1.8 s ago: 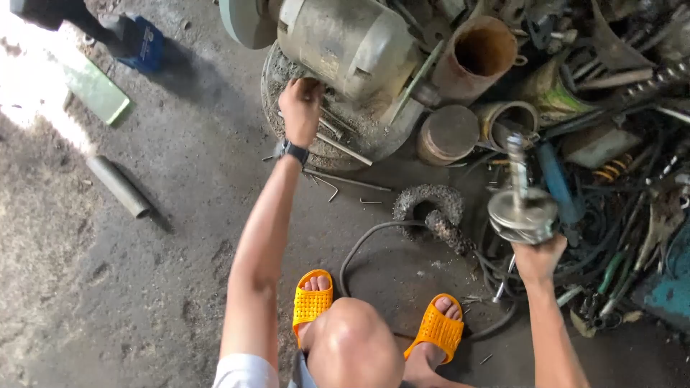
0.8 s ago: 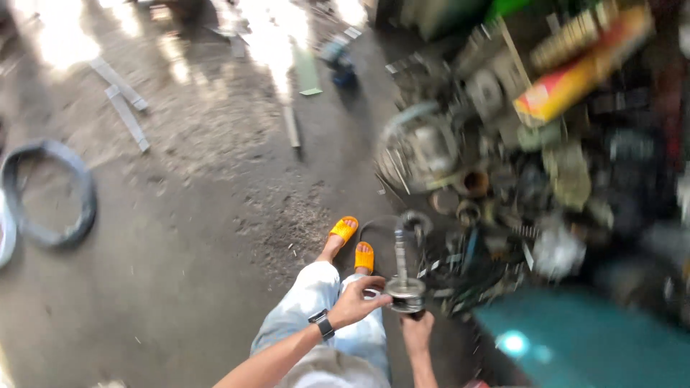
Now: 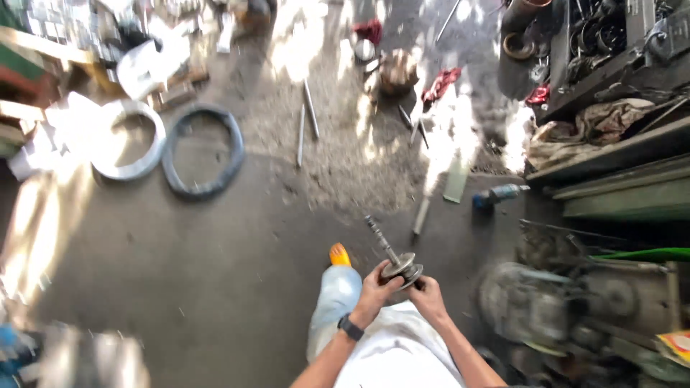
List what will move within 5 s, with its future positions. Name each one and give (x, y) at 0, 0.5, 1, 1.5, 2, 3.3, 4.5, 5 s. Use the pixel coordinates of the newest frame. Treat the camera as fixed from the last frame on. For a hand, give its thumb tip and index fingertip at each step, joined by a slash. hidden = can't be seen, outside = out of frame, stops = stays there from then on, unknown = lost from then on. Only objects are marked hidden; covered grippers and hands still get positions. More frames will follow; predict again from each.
steel crankshaft with connecting rod: (401, 271) (342, 92) outside outside outside outside outside outside
left hand: (400, 279)/(392, 261) (343, 94)/(340, 79) outside outside outside outside outside outside
right hand: (405, 288)/(409, 291) (343, 111)/(351, 116) outside outside outside outside outside outside

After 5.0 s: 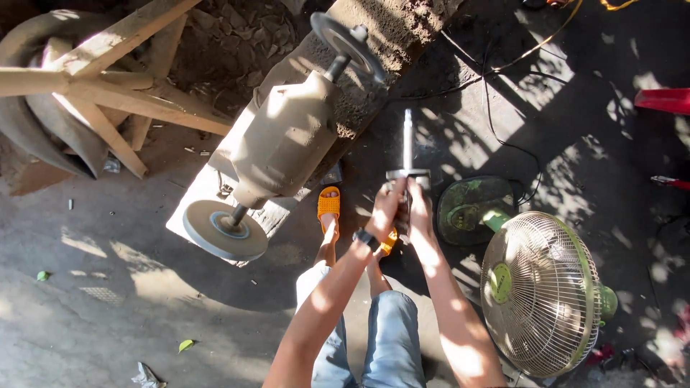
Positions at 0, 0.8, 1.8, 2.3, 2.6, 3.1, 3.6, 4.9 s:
steel crankshaft with connecting rod: (408, 179) (406, 132) (406, 128) (404, 97) (405, 120) (426, 131) (414, 127) (411, 153)
left hand: (402, 181)/(403, 189) (390, 124)/(400, 151) unknown
right hand: (415, 184)/(403, 199) (420, 126)/(414, 135) (401, 117)/(399, 123) (413, 94)/(405, 131) (402, 117)/(401, 120) (425, 132)/(416, 146) (408, 127)/(407, 136) (406, 147)/(405, 155)

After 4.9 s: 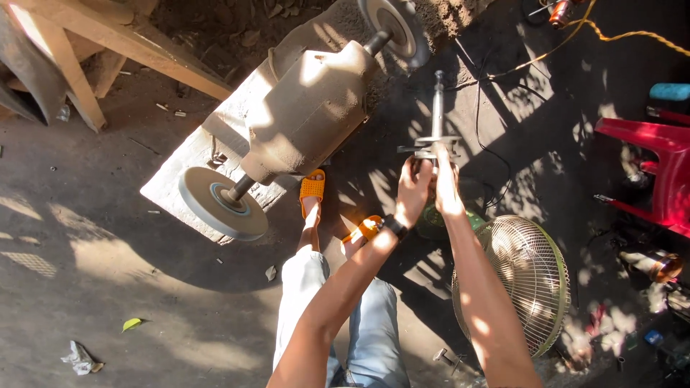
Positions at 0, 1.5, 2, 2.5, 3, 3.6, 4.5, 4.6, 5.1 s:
steel crankshaft with connecting rod: (436, 147) (441, 139) (445, 136) (445, 127) (434, 138) (446, 144) (444, 155) (448, 142) (445, 139)
right hand: (437, 139)/(424, 147) (443, 141)/(433, 155) (463, 134)/(435, 158) (466, 121)/(436, 150) (445, 132)/(427, 155) (472, 139)/(438, 166) (439, 155)/(432, 171) (437, 143)/(436, 164) (434, 133)/(434, 154)

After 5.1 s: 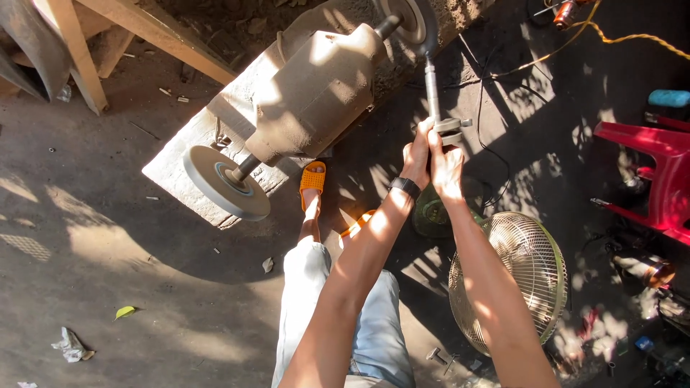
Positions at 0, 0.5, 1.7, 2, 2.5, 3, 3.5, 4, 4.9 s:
steel crankshaft with connecting rod: (441, 130) (439, 179) outside outside outside outside outside outside outside
left hand: (436, 125)/(446, 141) (364, 139)/(370, 148) unknown
right hand: (430, 123)/(430, 145) (440, 182)/(434, 197) outside outside outside outside outside outside outside

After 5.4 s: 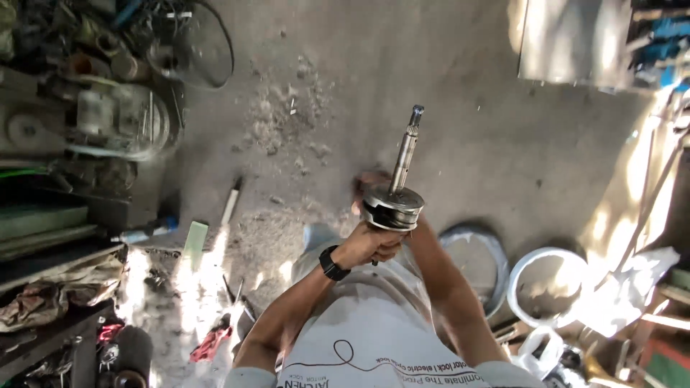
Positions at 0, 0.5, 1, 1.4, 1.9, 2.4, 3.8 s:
steel crankshaft with connecting rod: (391, 207) outside outside outside outside outside outside
left hand: (406, 236)/(385, 239) outside outside outside outside outside outside
right hand: (361, 173)/(360, 165) outside outside outside outside outside outside

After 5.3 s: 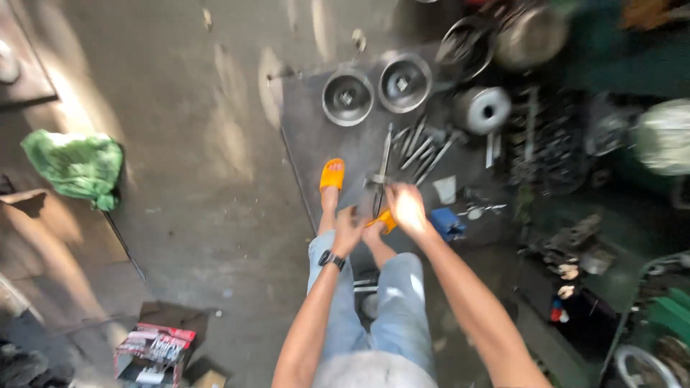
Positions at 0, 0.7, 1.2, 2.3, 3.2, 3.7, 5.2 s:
steel crankshaft with connecting rod: (381, 181) (353, 96) (340, 102) (340, 102) hidden hidden hidden
left hand: (369, 217)/(359, 205) (290, 321)/(291, 323) (289, 305)/(293, 309) (418, 217)/(419, 210) outside/(366, 381) outside outside
right hand: (389, 188)/(392, 194) (355, 101)/(356, 107) (332, 115)/(335, 106) (332, 379)/(327, 369) outside outside outside

